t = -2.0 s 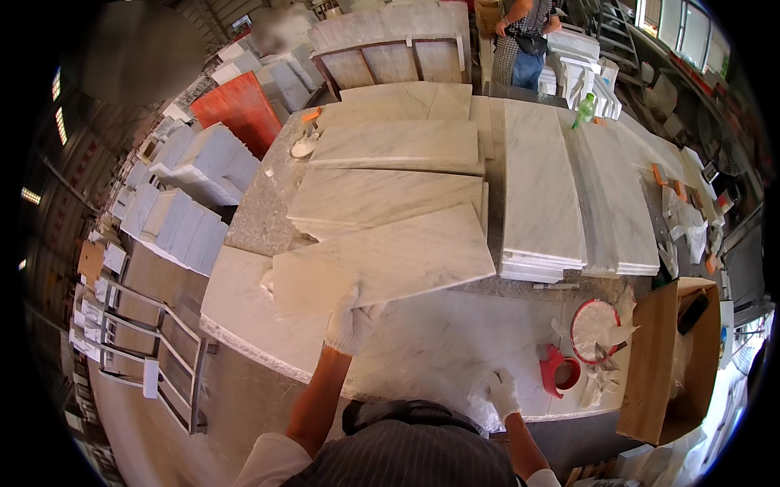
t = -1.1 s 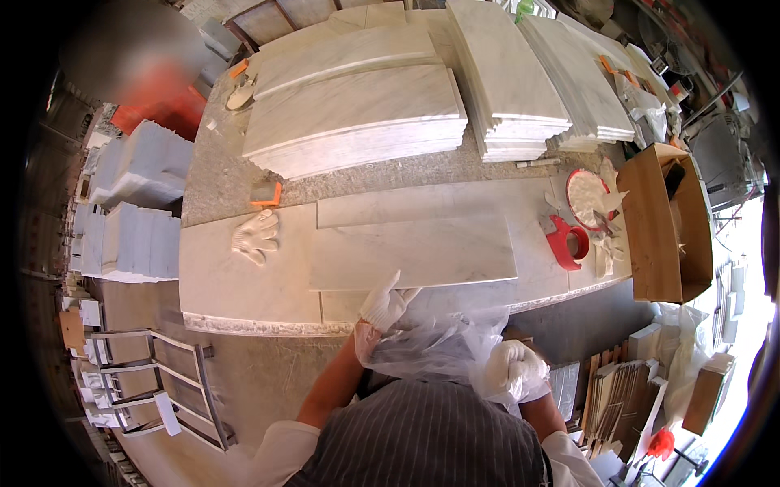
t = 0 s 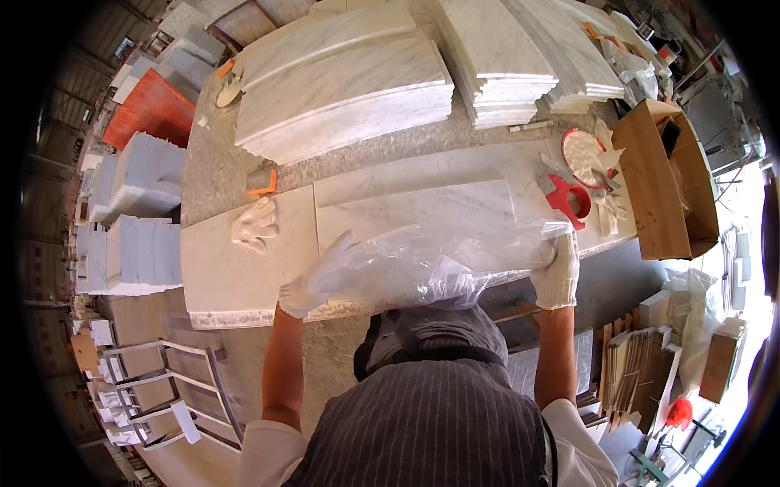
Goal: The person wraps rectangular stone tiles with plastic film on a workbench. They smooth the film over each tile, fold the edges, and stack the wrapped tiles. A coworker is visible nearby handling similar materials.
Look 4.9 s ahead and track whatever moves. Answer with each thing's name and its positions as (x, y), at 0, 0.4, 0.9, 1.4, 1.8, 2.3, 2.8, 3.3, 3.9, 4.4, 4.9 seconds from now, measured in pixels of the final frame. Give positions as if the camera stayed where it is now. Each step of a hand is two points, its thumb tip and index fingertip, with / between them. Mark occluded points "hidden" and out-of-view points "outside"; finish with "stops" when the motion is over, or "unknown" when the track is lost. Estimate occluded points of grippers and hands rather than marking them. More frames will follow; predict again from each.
clear plastic film sheet: (433, 262) (442, 234) (422, 224) (428, 230) (425, 252) (421, 239) (422, 246) (423, 238) (420, 243) (421, 248) (422, 250)
left hand: (346, 274)/(361, 245) (365, 228)/(369, 230) (350, 228)/(352, 234) (352, 221)/(342, 209) (455, 259)/(459, 230) (421, 239)/(416, 213) (342, 236)/(327, 214) (398, 234)/(389, 210) (328, 258)/(304, 245) (336, 279)/(322, 280) (329, 297)/(321, 293)
right hand: (562, 230)/(556, 228) (563, 191)/(554, 186) (475, 261)/(487, 252) (492, 301)/(489, 311) (498, 334)/(501, 337) (458, 238)/(463, 213) (499, 234)/(512, 211) (398, 228)/(394, 203) (515, 226)/(539, 208) (514, 258)/(525, 257) (517, 273)/(524, 273)

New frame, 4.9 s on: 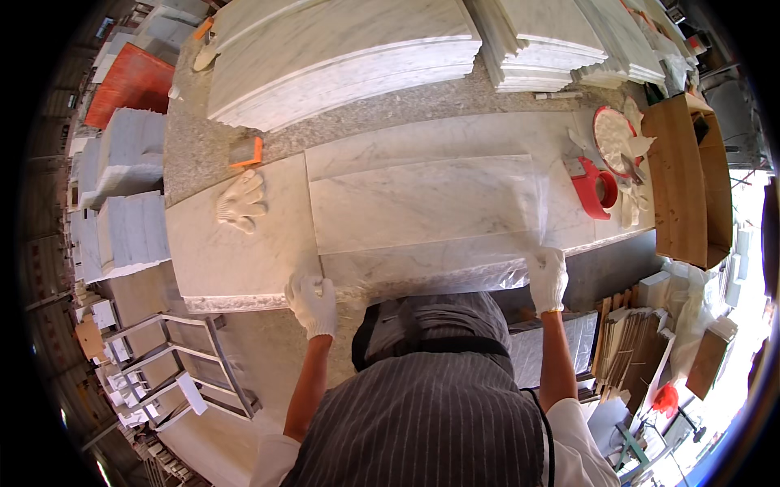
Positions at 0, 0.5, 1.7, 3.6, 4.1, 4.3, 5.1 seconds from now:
clear plastic film sheet: (429, 228) (435, 219) (425, 272) (429, 225) (440, 229) (440, 229) (431, 227)
left hand: (327, 280)/(317, 276) (336, 224)/(325, 216) (331, 298)/(328, 294) (339, 232)/(315, 208) (387, 259)/(386, 254) (389, 259)/(391, 248) (357, 219)/(355, 196)
right hand: (531, 257)/(539, 257) (539, 250)/(543, 246) (503, 318)/(503, 313) (527, 256)/(523, 260) stops

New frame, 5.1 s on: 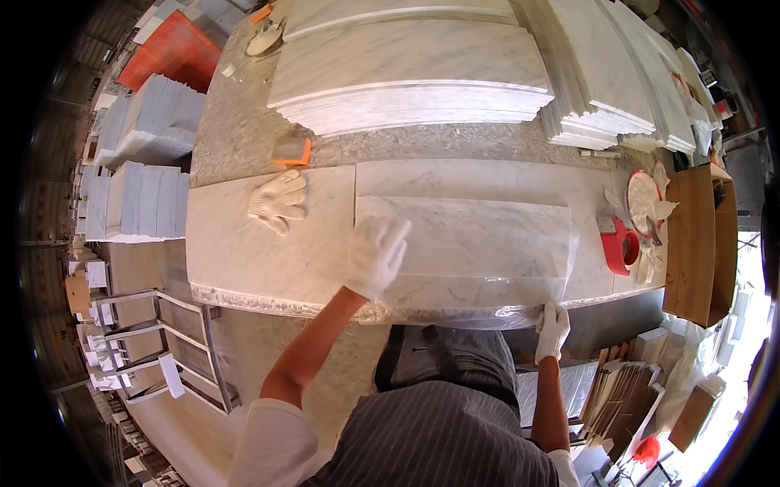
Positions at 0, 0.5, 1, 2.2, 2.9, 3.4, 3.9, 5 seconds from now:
clear plastic film sheet: (469, 262) (473, 259) (475, 258) (407, 302) (473, 256) stops
left hand: (402, 244)/(406, 221) (461, 269)/(468, 242) (452, 267)/(459, 241) (412, 269)/(407, 243) (450, 240)/(450, 214) (449, 242)/(447, 217) (492, 259)/(497, 234) (492, 258)/(496, 234)
right hand: (551, 302)/(545, 309) (555, 302)/(555, 305) (559, 279)/(571, 279) (422, 359)/(419, 350) (565, 262)/(563, 271) (556, 268)/(558, 277) stops

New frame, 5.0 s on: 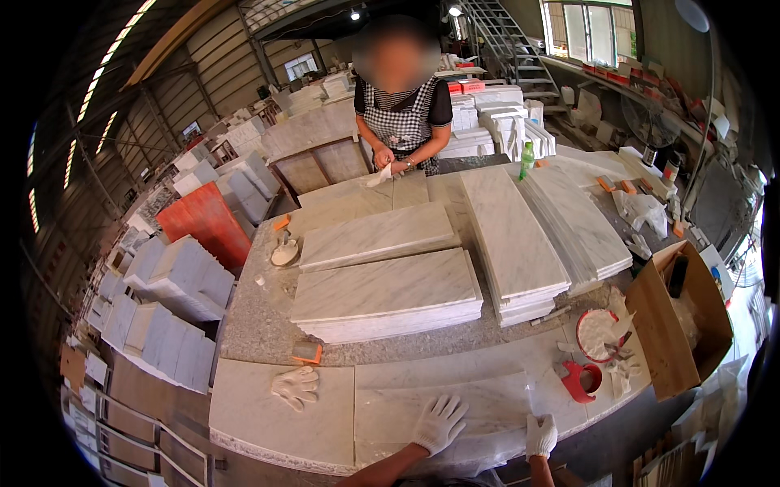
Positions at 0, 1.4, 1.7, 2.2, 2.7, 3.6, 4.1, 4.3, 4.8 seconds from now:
clear plastic film sheet: (448, 421) (447, 427) (458, 418) (462, 412) (451, 424) stops
right hand: (530, 418)/(537, 425) (536, 413)/(540, 422) (534, 408)/(541, 411) (543, 412)/(553, 413) (538, 414)/(541, 421) stops

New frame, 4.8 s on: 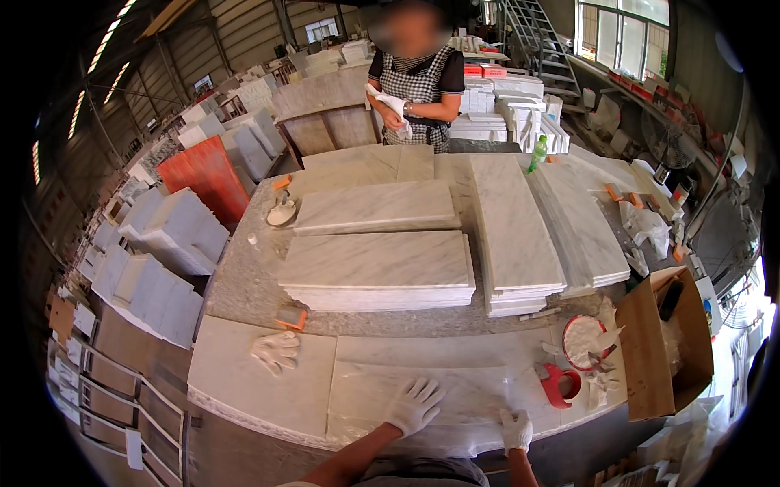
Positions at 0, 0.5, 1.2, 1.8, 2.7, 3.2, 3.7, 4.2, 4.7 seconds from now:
clear plastic film sheet: (422, 409) (424, 407) (431, 407) (426, 408) (414, 412) (410, 420) (416, 410) stops
left hand: (439, 409)/(442, 391) (437, 408)/(442, 390) (430, 409)/(437, 390) (435, 408)/(441, 389) (319, 455)/(317, 448) (325, 462)/(331, 463) (378, 456)/(375, 447) (311, 365)/(297, 346) (377, 392)/(374, 370)
right hand: (501, 412)/(510, 418) (498, 427)/(507, 426) (489, 435)/(488, 435) (481, 407)/(489, 393) (464, 400)/(470, 383) stops

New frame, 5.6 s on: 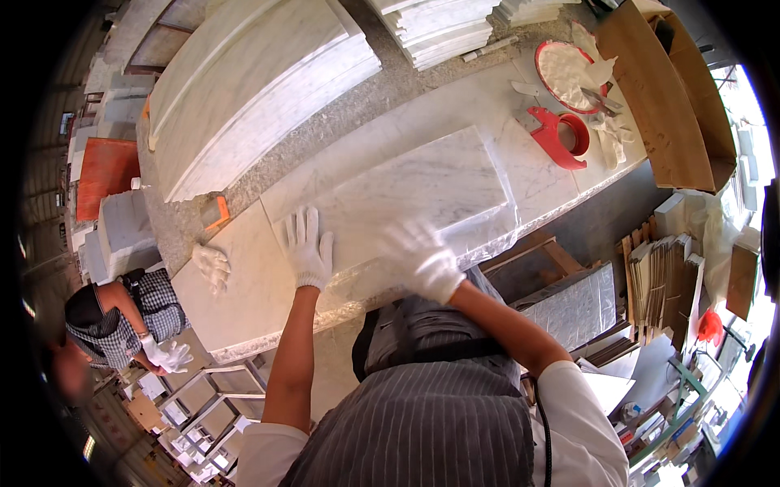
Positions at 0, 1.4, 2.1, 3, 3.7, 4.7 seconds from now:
clear plastic film sheet: (405, 222) (406, 257) (412, 253) (415, 255) (431, 249) (414, 277)
left hand: (329, 236)/(311, 211) (331, 214)/(314, 189) (329, 215)/(312, 190) (326, 215)/(310, 190) (318, 202)/(304, 180) (330, 210)/(314, 187)
right hand: (397, 261)/(382, 240) (493, 286)/(489, 280) (510, 274)/(509, 277) (511, 274)/(505, 280) (522, 280)/(522, 280) (515, 312)/(510, 307)

